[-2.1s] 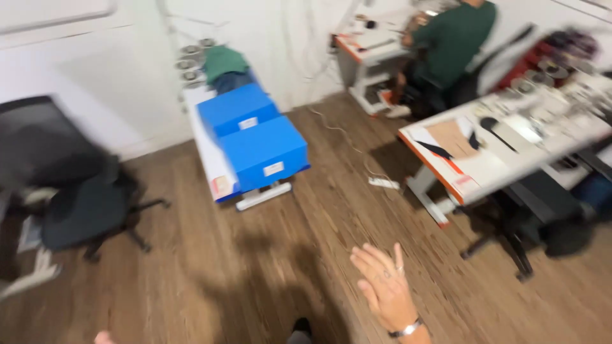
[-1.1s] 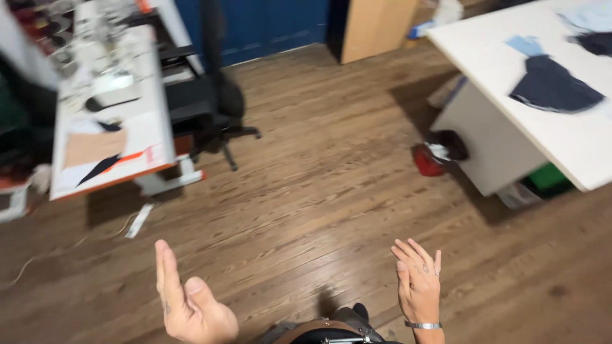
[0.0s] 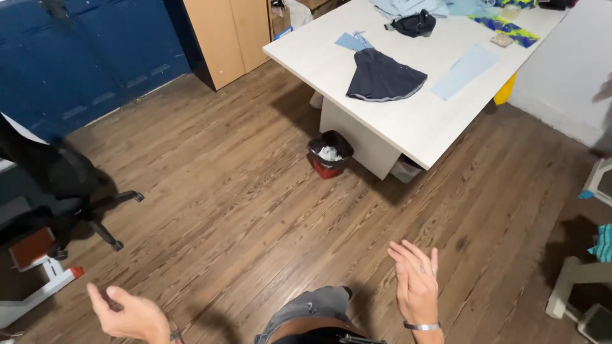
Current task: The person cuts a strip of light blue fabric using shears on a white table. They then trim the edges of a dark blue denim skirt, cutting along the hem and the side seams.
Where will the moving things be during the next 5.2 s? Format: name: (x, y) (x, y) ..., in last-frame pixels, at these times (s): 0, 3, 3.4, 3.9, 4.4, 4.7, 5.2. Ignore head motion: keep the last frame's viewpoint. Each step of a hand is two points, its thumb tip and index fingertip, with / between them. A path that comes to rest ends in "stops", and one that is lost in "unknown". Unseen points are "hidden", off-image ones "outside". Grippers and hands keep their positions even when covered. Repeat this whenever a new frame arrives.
black-handled shears: hidden hidden (228, 228) (363, 149) (415, 102) (435, 96) (430, 110)
left hand: (109, 291)/(87, 287) (97, 248)/(100, 234) (234, 223)/(242, 232) (368, 141)/(369, 143) (423, 88)/(419, 91) (424, 79)/(428, 77) (431, 100)/(441, 88)
right hand: (401, 264)/(389, 252) (164, 323)/(173, 321) (212, 254)/(218, 247) (371, 170)/(366, 170) (399, 123)/(403, 123) (426, 97)/(422, 103) (423, 108)/(417, 111)

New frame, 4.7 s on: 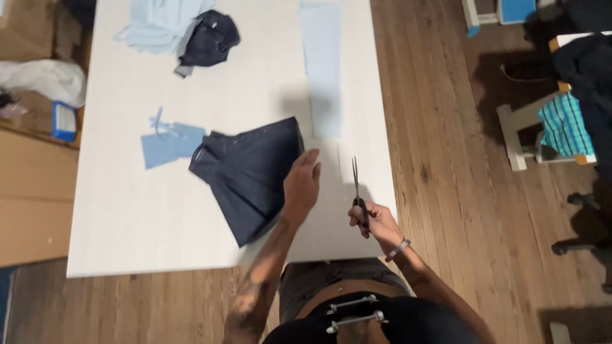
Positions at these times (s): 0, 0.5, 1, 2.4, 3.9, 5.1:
black-handled shears: (359, 194) (360, 197) (358, 197) (329, 177) stops
long light blue fabric strip: (321, 69) (321, 69) (319, 83) (325, 97) (324, 96) (321, 94)
left hand: (318, 164)/(317, 151) (333, 143)/(332, 121) (339, 114)/(338, 95) (321, 159)/(319, 160) (321, 160)/(317, 154) (321, 158)/(313, 153)
right hand: (351, 207)/(353, 218) (353, 205)/(349, 214) (352, 209)/(348, 211) (325, 181)/(325, 196) stops

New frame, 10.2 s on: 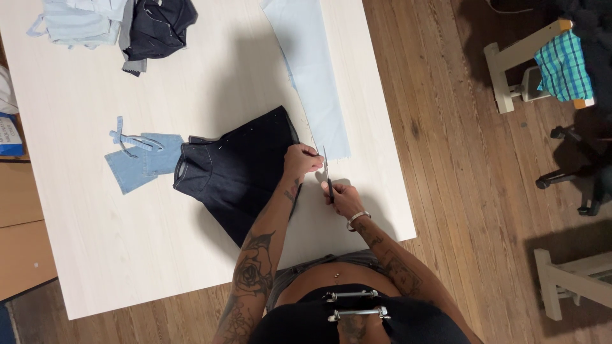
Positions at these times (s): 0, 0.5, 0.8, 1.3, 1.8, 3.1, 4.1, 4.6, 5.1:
black-handled shears: (328, 175) (329, 171) (328, 170) (328, 172) (328, 168) (323, 163) (323, 157) (322, 153) (320, 150)
left hand: (324, 160)/(315, 153) (324, 162)/(318, 155) (319, 167)/(320, 154) (325, 163)/(321, 157) (324, 177)/(322, 162) (322, 170)/(320, 160) (320, 171)/(317, 166) stops
right hand: (321, 183)/(325, 195) (323, 178)/(326, 193) (322, 176)/(325, 191) (321, 179)/(326, 192) (321, 171)/(323, 188) (316, 169)/(321, 185) (315, 160)/(320, 176) (314, 156)/(319, 172) (311, 151)/(317, 169)

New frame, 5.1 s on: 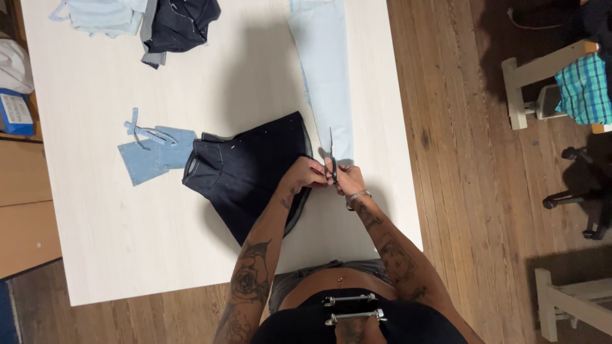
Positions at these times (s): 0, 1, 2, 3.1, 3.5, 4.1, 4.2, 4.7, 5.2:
black-handled shears: (333, 157) (333, 150) (331, 142) (329, 131) (329, 127) (328, 120) (328, 117) (324, 113) (323, 108)
left hand: (330, 178)/(327, 171) (333, 184)/(329, 176) (332, 187)/(329, 178) (330, 187)/(329, 179) (330, 188)/(329, 181) stops
right hand: (324, 158)/(328, 176) (323, 151)/(328, 168) (319, 142)/(324, 161) (320, 129)/(323, 149) (320, 126)/(324, 147) (317, 119)/(322, 140) (317, 116)/(322, 137) (314, 112)/(319, 133) (311, 108)/(317, 129)

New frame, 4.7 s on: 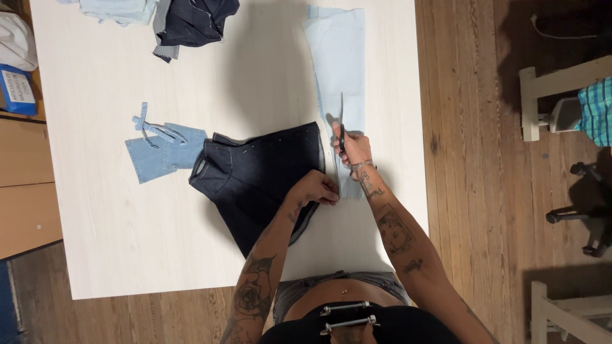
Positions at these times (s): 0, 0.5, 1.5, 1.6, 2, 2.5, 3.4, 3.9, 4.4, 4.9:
black-handled shears: (341, 124) (340, 119) (344, 117) (345, 116) (344, 116) (343, 112) (343, 100) (342, 95) (343, 89) (341, 84)
left hand: (341, 201)/(338, 193) (341, 201)/(338, 195) (369, 204)/(364, 187) (370, 206)/(359, 191) (369, 208)/(365, 188) (371, 205)/(368, 188) (370, 206)/(374, 186) (371, 206)/(381, 183) stops
right hand: (331, 124)/(334, 144) (328, 119)/(332, 139) (333, 116)/(338, 137) (334, 116)/(338, 137) (332, 116)/(337, 135) (331, 112)/(336, 132) (330, 101)/(337, 122) (331, 96)/(338, 117) (331, 91)/(339, 112) (329, 85)/(337, 106)

